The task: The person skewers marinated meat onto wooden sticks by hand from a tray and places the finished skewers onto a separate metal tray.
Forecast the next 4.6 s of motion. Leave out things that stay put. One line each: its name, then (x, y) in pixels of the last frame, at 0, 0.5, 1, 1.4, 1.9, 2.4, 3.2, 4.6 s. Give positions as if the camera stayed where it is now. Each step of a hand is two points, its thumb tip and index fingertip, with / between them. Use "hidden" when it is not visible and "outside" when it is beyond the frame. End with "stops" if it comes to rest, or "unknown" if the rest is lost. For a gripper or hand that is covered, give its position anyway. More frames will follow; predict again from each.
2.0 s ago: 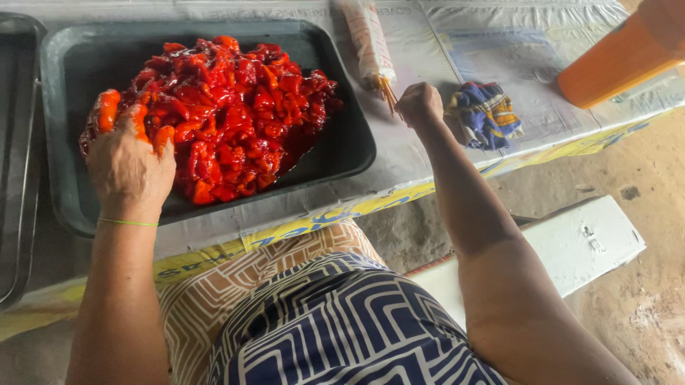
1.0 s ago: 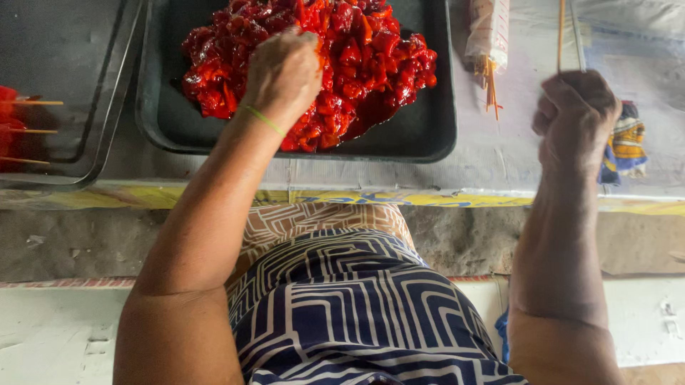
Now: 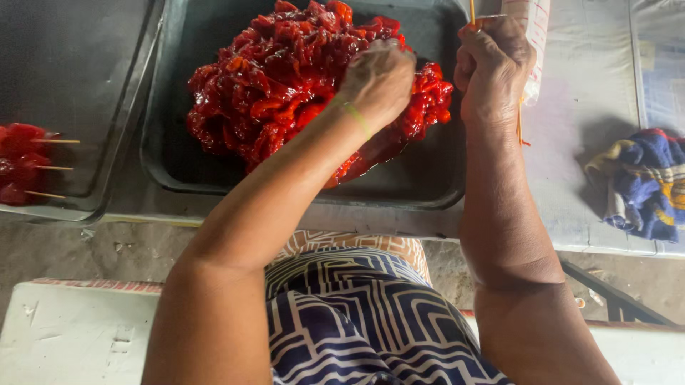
wooden skewer: (472, 11) (453, 1) (331, 50) (325, 58) (323, 60) (321, 62) (321, 58) (318, 74)
small red marinated meat piece: hidden (355, 31) (249, 7) (243, 8) (236, 12) (241, 12) (259, 11) (271, 27)
left hand: (393, 77)/(393, 77) (345, 55)/(350, 57) (241, 6)/outside (253, 3)/outside (241, 11)/outside (247, 10)/outside (263, 15)/outside (249, 7)/(276, 7)
right hand: (471, 30)/(474, 29) (461, 45)/(459, 49) (389, 95)/(384, 90) (384, 96)/(379, 91) (383, 98)/(377, 93) (379, 99)/(374, 96) (374, 98)/(371, 96) (363, 113)/(358, 111)

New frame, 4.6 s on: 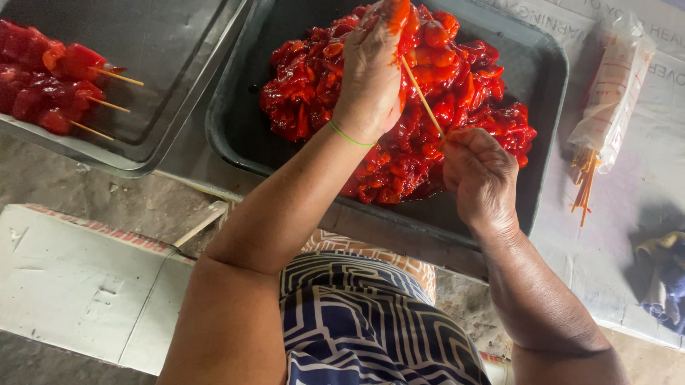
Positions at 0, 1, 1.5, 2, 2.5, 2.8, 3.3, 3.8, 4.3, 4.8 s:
wooden skewer: (420, 92) (425, 99) (451, 67) (545, 98) (531, 91) (537, 87) (467, 57) (416, 86) (414, 89) (424, 79)
small red marinated meat piece: (405, 34) (414, 55) (469, 105) (542, 101) (531, 95) (536, 96) (484, 105) (449, 124) (448, 127) (453, 121)
red marinated meat piece: hidden hidden hidden hidden hidden (404, 103) (380, 10) (371, 37) (372, 35) (385, 26)
left hand: (395, 7)/(416, 14) (392, 19)/(422, 19) (470, 95)/(492, 94) (351, 108)/(347, 85) (379, 133)/(387, 130) (400, 107)/(393, 90) (379, 7)/(390, 9) (361, 4)/(374, 16) (360, 10)/(358, 38) outside/(394, 3)
right hand: (453, 146)/(447, 142) (452, 147)/(448, 143) (479, 136)/(473, 135) (551, 118)/(546, 119) (540, 113)/(549, 112) (546, 119)/(550, 117) (503, 137)/(497, 127) (467, 141)/(467, 136) (469, 145)/(467, 143) (471, 143)/(473, 139)

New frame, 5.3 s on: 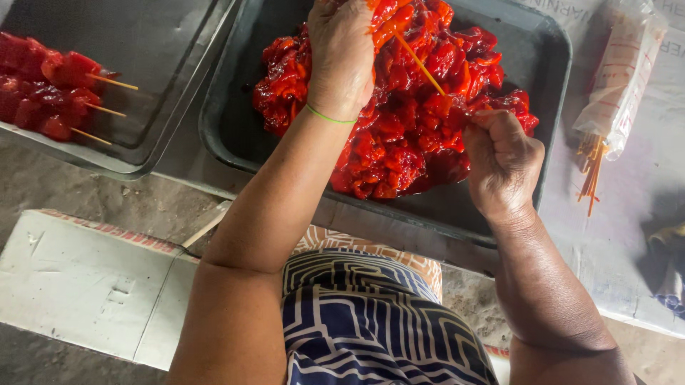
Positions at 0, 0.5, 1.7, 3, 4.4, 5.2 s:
wooden skewer: (424, 68) (422, 69) (425, 64) (440, 67) (437, 66) (413, 64)
red marinated meat piece: (385, 13) (387, 17) (403, 17) (444, 62) (447, 66) (417, 64)
left hand: outside outside/(381, 7) (395, 10)/outside (427, 48)/(442, 38) (436, 83)/(452, 75) (433, 83)/(434, 80)
right hand: (473, 129)/(473, 124) (471, 128)/(472, 126) (465, 129)/(459, 127) (470, 122)/(474, 119) (471, 126)/(476, 121) (460, 128)/(465, 127)

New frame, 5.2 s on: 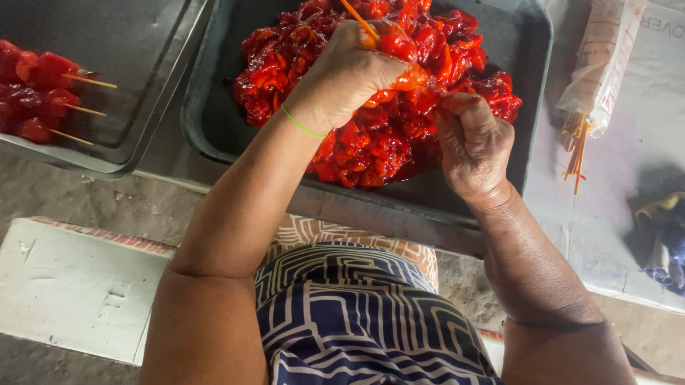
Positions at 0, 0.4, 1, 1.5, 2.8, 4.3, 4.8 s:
wooden skewer: (392, 47) (396, 47) (405, 44) (402, 47) (400, 48) (408, 59) (406, 42)
small red marinated meat piece: (427, 92) (434, 87) (439, 85) (434, 86) (429, 85) (427, 89) (428, 81)
red marinated meat piece: (395, 45) (372, 18) outside outside outside (400, 30) (420, 60)
right hand: (444, 109)/(448, 107) (454, 103)/(457, 102) (460, 108)/(459, 104) (457, 107)/(455, 103) (449, 106)/(449, 104) (441, 109)/(440, 104) (446, 105)/(442, 101)

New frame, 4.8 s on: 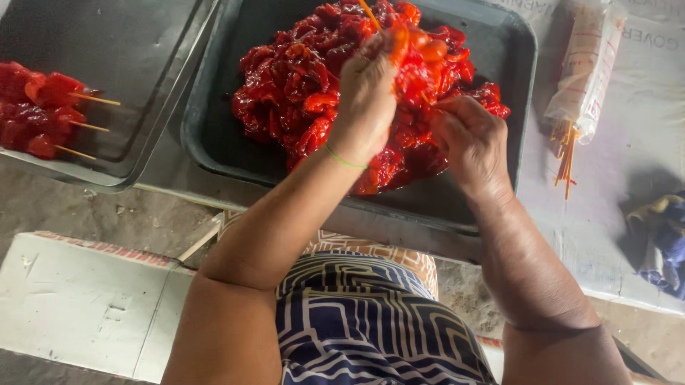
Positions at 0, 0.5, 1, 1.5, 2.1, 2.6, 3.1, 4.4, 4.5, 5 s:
wooden skewer: (398, 56) (427, 50) (512, 61) (495, 34) (499, 37) (498, 47) (493, 38) (484, 35) (483, 35) (459, 32)
small red marinated meat piece: (422, 92) (438, 67) (507, 59) (497, 52) (500, 58) (500, 60) (495, 61) (489, 67) (487, 66) (468, 73)
red marinated meat piece: (412, 73) (420, 45) (456, 37) (494, 28) (497, 33) (495, 40) (491, 33) (483, 33) (482, 32) (460, 40)
left hand: (399, 42)/(422, 42) (417, 68)/(419, 54) (354, 116)/(358, 117) (330, 55)/(339, 52) (326, 59)/(327, 37) (372, 125)/(374, 120) (296, 51)/(298, 31) (294, 70)/(286, 46) (297, 82)/(290, 61) (301, 5)/(308, 7)
right hand: (439, 115)/(436, 111) (456, 105)/(454, 103) (517, 78)/(514, 82) (508, 83)/(505, 89) (513, 84)/(507, 88) (512, 88)/(511, 89) (506, 91)/(507, 89) (501, 98)/(501, 95) (500, 98)/(501, 95) (484, 105)/(479, 102)

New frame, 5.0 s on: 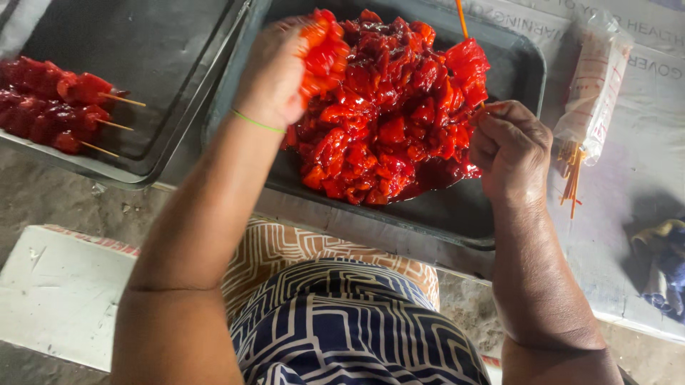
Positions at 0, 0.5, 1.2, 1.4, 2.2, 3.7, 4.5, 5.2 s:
wooden skewer: (468, 53) (402, 82) (392, 90) (393, 89) (395, 89) (397, 88) (413, 95) (408, 87)
small red marinated meat piece: (474, 91) (429, 116) (422, 119) (422, 118) (422, 119) (420, 121) (427, 122) (427, 114)
red marinated meat piece: (468, 61) (413, 98) (404, 104) (404, 102) (406, 104) (406, 101) (417, 105) (414, 96)
red marinated meat piece: (322, 48) (339, 23) (332, 20) (333, 20) (351, 33) (361, 46) (405, 79) (396, 70)
left hand: (323, 23)/(330, 25) (324, 3)/(323, 1) (334, 12)/outside (333, 13)/outside (348, 26)/(350, 9) (351, 20)/(364, 12) (389, 54)/(400, 47) (362, 54)/(366, 38)
right hand: (488, 121)/(484, 118) (457, 143)/(448, 142) (449, 146)/(440, 145) (447, 147)/(440, 147) (448, 143)/(443, 142) (440, 144)/(439, 143) (437, 143)/(438, 142) (447, 141)/(446, 139)

